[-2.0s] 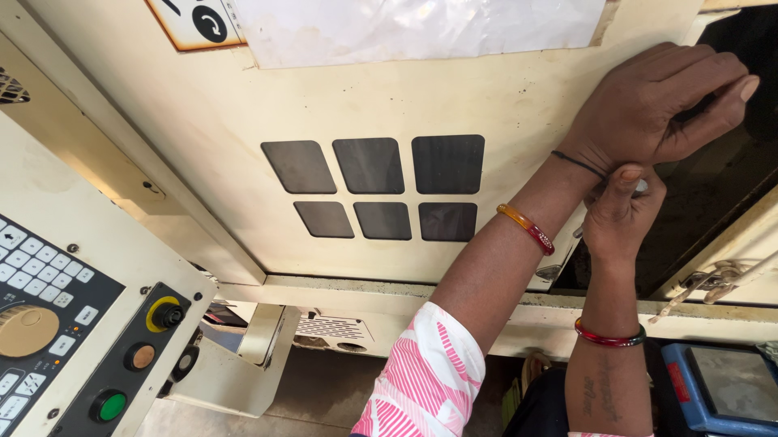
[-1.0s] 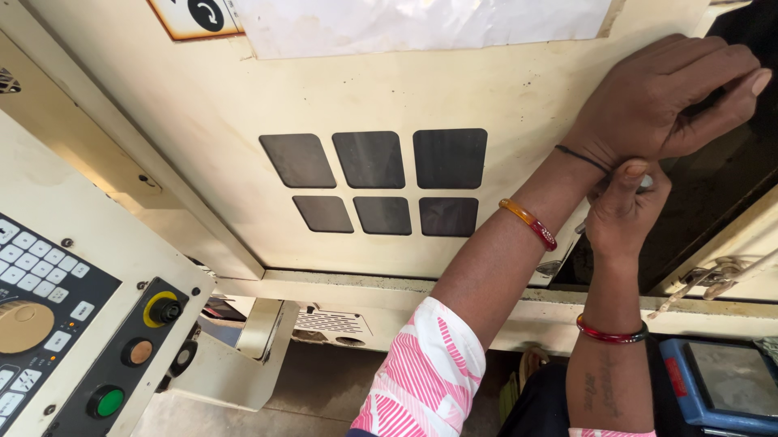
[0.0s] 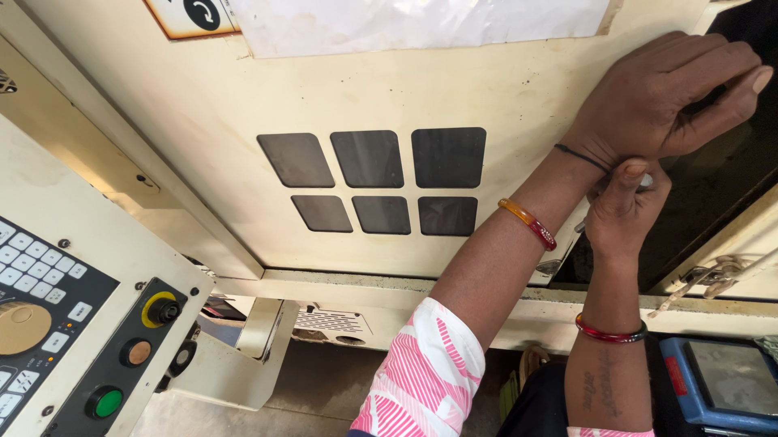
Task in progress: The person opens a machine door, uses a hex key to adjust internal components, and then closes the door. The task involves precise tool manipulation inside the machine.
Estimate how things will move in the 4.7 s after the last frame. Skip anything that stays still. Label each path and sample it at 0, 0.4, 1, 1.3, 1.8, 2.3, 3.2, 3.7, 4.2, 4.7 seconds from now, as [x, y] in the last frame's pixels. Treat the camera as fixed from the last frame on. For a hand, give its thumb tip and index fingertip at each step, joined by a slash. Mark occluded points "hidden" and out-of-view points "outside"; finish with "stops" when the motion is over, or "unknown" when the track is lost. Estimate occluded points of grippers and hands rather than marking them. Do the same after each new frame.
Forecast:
left hand: [759, 93]/[758, 75] [759, 93]/[759, 75] [765, 84]/[757, 74] [765, 83]/[755, 76] [763, 84]/[754, 77] [769, 80]/[758, 72] [764, 83]/[759, 74] [771, 82]/[759, 75] [767, 81]/[756, 74] [764, 85]/[757, 72]

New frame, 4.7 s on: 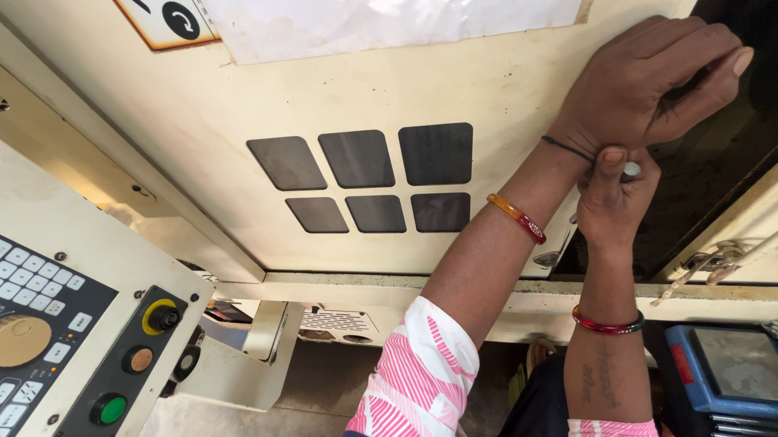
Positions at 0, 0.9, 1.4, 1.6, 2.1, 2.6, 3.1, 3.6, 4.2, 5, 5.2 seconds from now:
left hand: [742, 70]/[735, 57] [742, 69]/[731, 58] [744, 70]/[737, 56] [742, 70]/[737, 55] [746, 67]/[735, 53] [741, 70]/[735, 55] [745, 63]/[733, 53] [739, 67]/[732, 52] [734, 68]/[736, 44] [741, 69]/[747, 34] [734, 74]/[745, 35]

